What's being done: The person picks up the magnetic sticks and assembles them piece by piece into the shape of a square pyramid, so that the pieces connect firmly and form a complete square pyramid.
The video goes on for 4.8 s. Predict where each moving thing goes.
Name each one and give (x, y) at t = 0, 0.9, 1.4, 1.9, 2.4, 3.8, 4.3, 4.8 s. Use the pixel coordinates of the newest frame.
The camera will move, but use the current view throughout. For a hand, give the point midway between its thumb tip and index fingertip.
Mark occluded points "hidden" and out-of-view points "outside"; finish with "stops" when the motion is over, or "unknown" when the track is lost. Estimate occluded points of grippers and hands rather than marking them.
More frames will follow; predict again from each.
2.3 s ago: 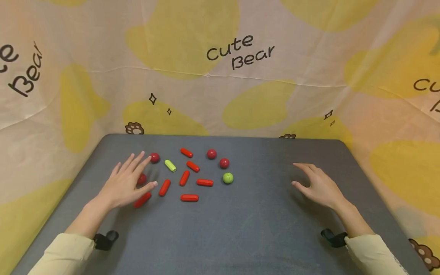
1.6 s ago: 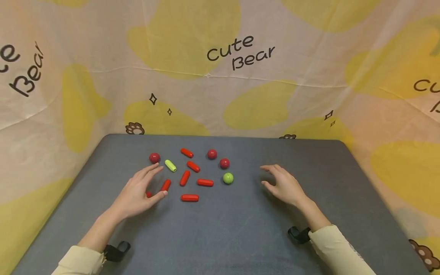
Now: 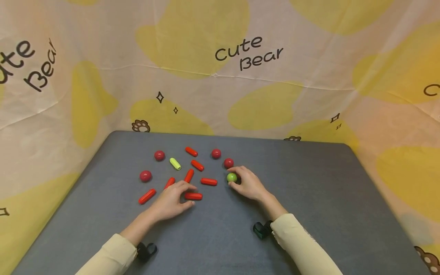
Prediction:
green magnetic ball: (232, 177) (232, 178) (232, 177) (232, 178) (237, 179) (246, 195) stops
red magnetic stick: (193, 196) (196, 198) (204, 197) (212, 196) (220, 197) (229, 196) stops
left hand: (192, 197) (194, 199) (202, 199) (211, 198) (219, 199) (228, 197) stops
right hand: (226, 177) (226, 178) (227, 178) (227, 178) (232, 179) (241, 196) stops

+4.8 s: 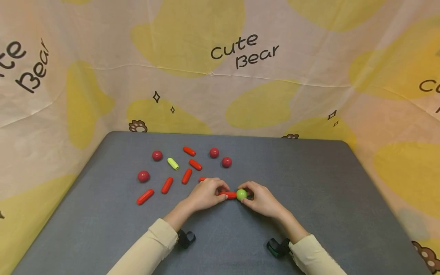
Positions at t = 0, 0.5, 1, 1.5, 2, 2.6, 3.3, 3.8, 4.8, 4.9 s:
green magnetic ball: (241, 195) (243, 194) (243, 194) (243, 193) (243, 193) (243, 192) (243, 192) (244, 197) (251, 209) (251, 209)
red magnetic stick: (228, 195) (229, 195) (229, 194) (229, 194) (229, 193) (230, 192) (229, 193) (231, 194) (240, 195) (241, 195)
red magnetic ball: (227, 163) (227, 163) (227, 162) (227, 163) (224, 168) (216, 187) (215, 192) (217, 192) (233, 185) (233, 185)
left hand: (226, 194) (224, 170) (228, 161) (229, 164) (226, 169) (216, 187) (216, 193) (218, 192) (230, 184) (230, 184)

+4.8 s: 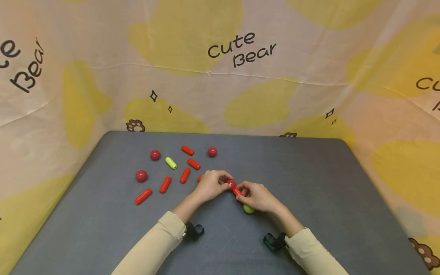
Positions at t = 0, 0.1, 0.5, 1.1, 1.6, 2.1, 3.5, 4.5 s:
red magnetic ball: (231, 184) (231, 184) (235, 182) (241, 182) stops
red magnetic stick: (199, 179) (199, 179) (199, 179) (199, 179) (205, 180) (206, 181) (229, 179) (229, 180)
left hand: (228, 183) (228, 183) (219, 177) (207, 177) (205, 180) (206, 181) (228, 179) (229, 179)
right hand: (234, 196) (234, 196) (238, 193) (242, 193) (243, 193) (243, 193) (239, 192) (239, 180)

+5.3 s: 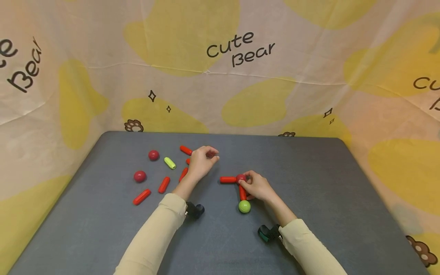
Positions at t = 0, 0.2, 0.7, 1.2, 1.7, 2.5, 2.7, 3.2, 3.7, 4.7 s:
green magnetic ball: (244, 206) (244, 206) (244, 206) (244, 206) (244, 206) (244, 206) (244, 206) (243, 208) (242, 208) (221, 201)
red magnetic stick: (243, 192) (243, 192) (243, 192) (243, 192) (243, 192) (243, 192) (243, 192) (243, 194) (242, 195) (234, 196)
red magnetic ball: (241, 179) (241, 179) (242, 179) (242, 179) (242, 179) (242, 179) (242, 179) (243, 180) (243, 181) (247, 187)
red magnetic stick: (228, 180) (228, 180) (228, 180) (228, 180) (228, 180) (228, 180) (228, 180) (229, 181) (231, 181) (238, 179)
red magnetic ball: (210, 154) (210, 154) (211, 152) (212, 154) (214, 162) (212, 180) (214, 180) (216, 180) (218, 179) (232, 169)
left hand: (216, 156) (212, 148) (211, 150) (213, 152) (214, 161) (212, 180) (214, 180) (216, 179) (217, 176) (224, 201)

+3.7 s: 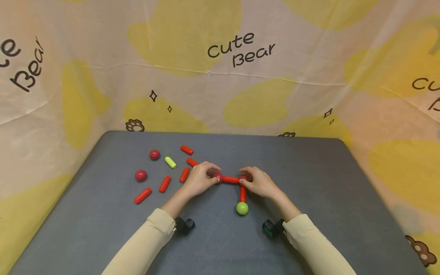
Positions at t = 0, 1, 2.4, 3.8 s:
green magnetic ball: (242, 208) (222, 201) (216, 204) (216, 204)
red magnetic stick: (243, 194) (235, 195) (231, 204) (231, 204)
red magnetic ball: (243, 180) (248, 187) (246, 205) (246, 205)
red magnetic stick: (231, 180) (239, 178) (243, 190) (243, 190)
red magnetic ball: (218, 178) (233, 169) (241, 177) (241, 177)
left hand: (217, 175) (224, 200) (213, 197) (184, 173)
right hand: (238, 177) (241, 185) (240, 190) (239, 190)

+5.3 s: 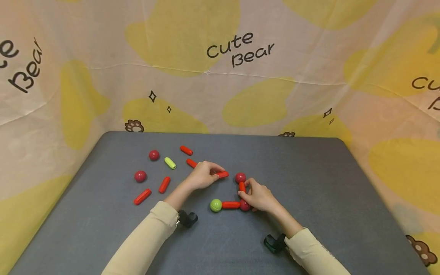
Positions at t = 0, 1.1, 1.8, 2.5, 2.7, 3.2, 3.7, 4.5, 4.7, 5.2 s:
red magnetic ball: (140, 176) (140, 176) (140, 176) (140, 176) (140, 176) (140, 176) (140, 176) (140, 176) (142, 172) (170, 170)
left hand: (219, 174) (227, 177) (226, 177) (226, 176) (220, 173) (182, 163) (145, 160) (140, 174) (142, 171) (170, 169)
right hand: (239, 191) (239, 191) (240, 180) stops

